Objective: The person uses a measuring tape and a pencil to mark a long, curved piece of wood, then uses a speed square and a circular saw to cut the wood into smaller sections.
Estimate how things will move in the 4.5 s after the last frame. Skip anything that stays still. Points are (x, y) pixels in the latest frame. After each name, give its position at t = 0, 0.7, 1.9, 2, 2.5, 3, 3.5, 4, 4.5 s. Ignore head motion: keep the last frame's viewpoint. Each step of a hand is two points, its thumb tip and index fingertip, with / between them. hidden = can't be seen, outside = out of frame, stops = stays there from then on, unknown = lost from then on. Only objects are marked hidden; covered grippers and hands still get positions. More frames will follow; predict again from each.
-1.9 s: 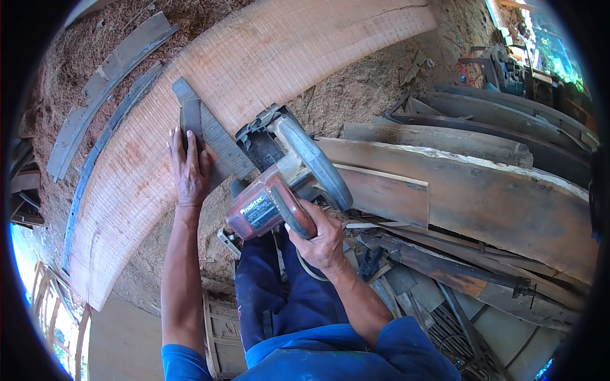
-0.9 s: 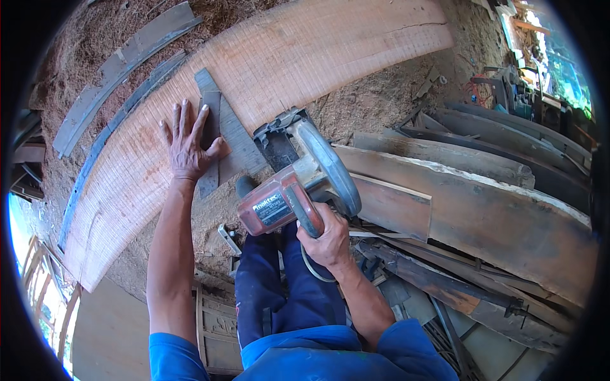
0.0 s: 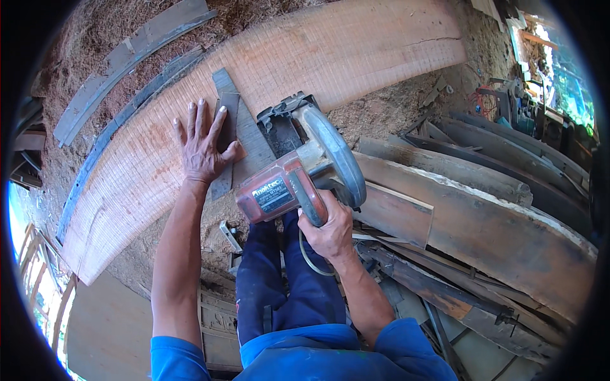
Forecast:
red and grey circular saw: (300, 169) (292, 153) (263, 112) (260, 108) (245, 85) (229, 64) (215, 38) outside outside
grey wooden speed square: (237, 129) (237, 124) (236, 105) (236, 104) (234, 93) (257, 157) (257, 158) (236, 146) (247, 147)
left hand: (236, 142)/(224, 108) (240, 143)/(225, 110) (237, 145)/(229, 113) (238, 146)/(230, 113) (240, 149)/(229, 114) (242, 151)/(238, 119) (244, 154)/(233, 116) (241, 149)/(226, 114) (238, 147)/(224, 110)
right hand: (304, 211)/(310, 196) (298, 201)/(303, 186) (276, 163)/(282, 146) (274, 157)/(279, 143) (262, 131)/(266, 124) (247, 105)/(252, 97) (229, 80)/(237, 71) (200, 46)/(216, 39) (190, 53)/(218, 29)

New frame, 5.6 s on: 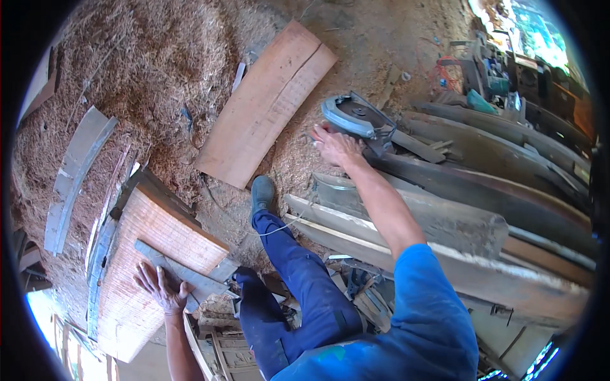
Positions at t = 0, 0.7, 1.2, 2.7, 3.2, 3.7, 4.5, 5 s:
red and grey circular saw: (357, 124) (357, 106) (335, 131) stops
grey wooden speed square: (186, 274) (180, 261) (179, 259) (147, 283) (149, 268) (155, 263) (157, 254) (153, 264)
long pale wooden plank: (148, 267) (148, 267) (144, 268) (161, 211) (166, 187) (158, 190) stops
small grey wooden support block: (224, 271) (224, 271) (224, 271) (224, 271) (224, 271) (193, 260) stops
left hand: (186, 284)/(158, 267) (189, 277)/(163, 261) (190, 270)/(167, 261) (155, 298)/(132, 289) (156, 276)/(132, 266) (168, 279)/(137, 266) (168, 271)/(135, 257) (169, 283)/(133, 268)
right hand: (318, 143)/(316, 128) (326, 123)/(324, 118) (206, 195)/(208, 185) (247, 141)/(235, 134) (231, 175)/(232, 174) (195, 244)/(197, 241) (220, 220)/(220, 209) (321, 137)/(323, 130)

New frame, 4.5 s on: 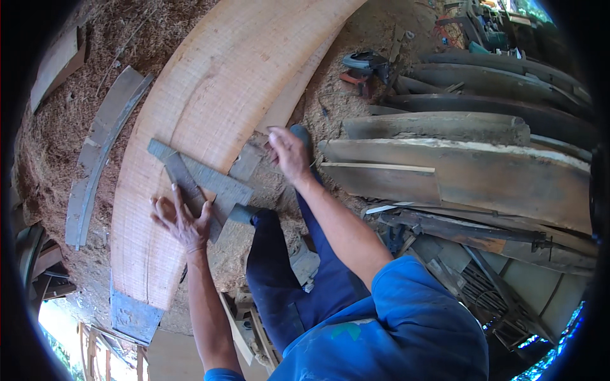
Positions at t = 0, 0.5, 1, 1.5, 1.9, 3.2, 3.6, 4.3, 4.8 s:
red and grey circular saw: (367, 71) (367, 71) (368, 64) (338, 151) (323, 224) (271, 229) (272, 221) (267, 221) (252, 215)
grey wooden speed square: (198, 184) (194, 192) (189, 194) (198, 176) (200, 170) (199, 181) stops
right hand: (269, 136)/(268, 131) (347, 87)/(347, 82) (342, 76)/(339, 65) (356, 177)/(357, 151) (341, 253)/(343, 232) (302, 237)/(293, 213) (303, 240)/(292, 214) (301, 236)/(296, 217) (291, 234)/(287, 217)

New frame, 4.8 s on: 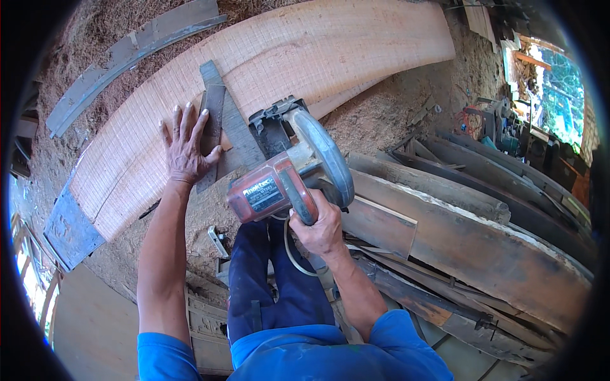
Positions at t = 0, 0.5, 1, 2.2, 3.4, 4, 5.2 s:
red and grey circular saw: (291, 167) (283, 156) (272, 136) (236, 81) outside outside (417, 112)
grey wooden speed square: (226, 122) (226, 119) (224, 114) (221, 98) (225, 163) (212, 162) (218, 139)
right hand: (295, 213)/(300, 195) (292, 204)/(295, 188) (282, 195)/(288, 174) (259, 149)/(264, 133) (216, 82)/(228, 68) (187, 38)/(205, 30) (383, 110)/(383, 101)

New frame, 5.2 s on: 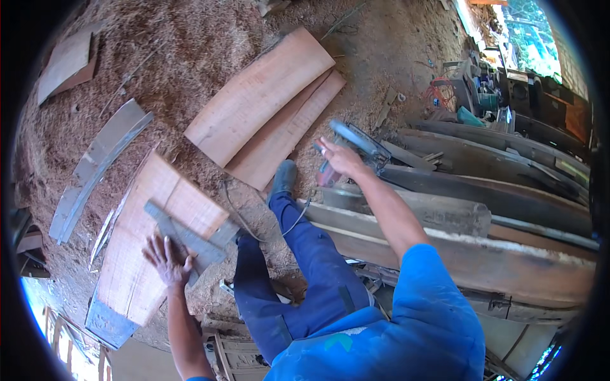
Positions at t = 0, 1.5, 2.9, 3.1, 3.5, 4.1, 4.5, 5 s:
grey wooden speed square: (186, 243) (190, 228) outside outside hidden hidden hidden hidden
long pale wooden plank: (152, 238) (152, 238) (152, 238) (152, 238) (152, 238) (146, 231) (132, 234) (135, 222)
left hand: (190, 258)/(164, 238) (197, 243)/(173, 226) outside outside outside (124, 280)/(101, 276) (173, 276)/(178, 291) (182, 249)/(202, 260)
right hand: (322, 151)/(321, 138) (237, 212)/(236, 206) (182, 304)/(184, 297) (190, 313)/(193, 305) (208, 258)/(213, 255) (177, 175)/(179, 178) (127, 236)/(114, 215) (149, 214)/(140, 187)

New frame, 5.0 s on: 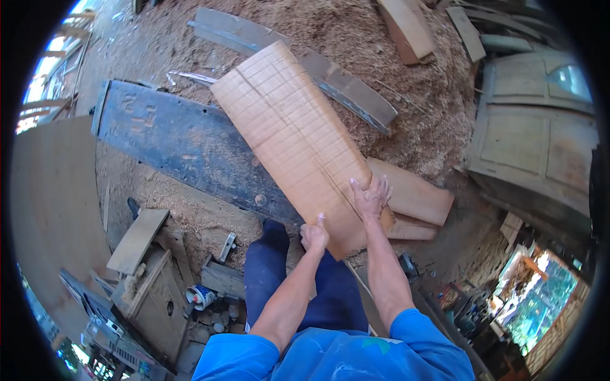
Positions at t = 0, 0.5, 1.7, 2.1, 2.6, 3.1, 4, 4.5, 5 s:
long pale wooden plank: (300, 148) (236, 125) (235, 115) (218, 106) (220, 100) (218, 92) (201, 100) stops
curved grey wooden template: (310, 67) (310, 67) (310, 67) (310, 67) (302, 70) (288, 69) (299, 48) (242, 100) (242, 144)
left hand: (323, 216)/(307, 231) (281, 176)/(296, 194) (180, 121)/(161, 130) (205, 129)/(185, 128) (197, 132)/(174, 141) (200, 130)/(179, 134) (211, 121)/(197, 118) (189, 122)/(172, 124) (193, 123)/(166, 137)
right hand: (354, 182)/(377, 171) (258, 107)/(273, 91) (293, 116)/(295, 107) (302, 116)/(305, 112) (354, 90)/(361, 79) (342, 114)/(346, 97) (398, 98)/(406, 97) (352, 137)/(355, 132) (321, 168)/(328, 155)

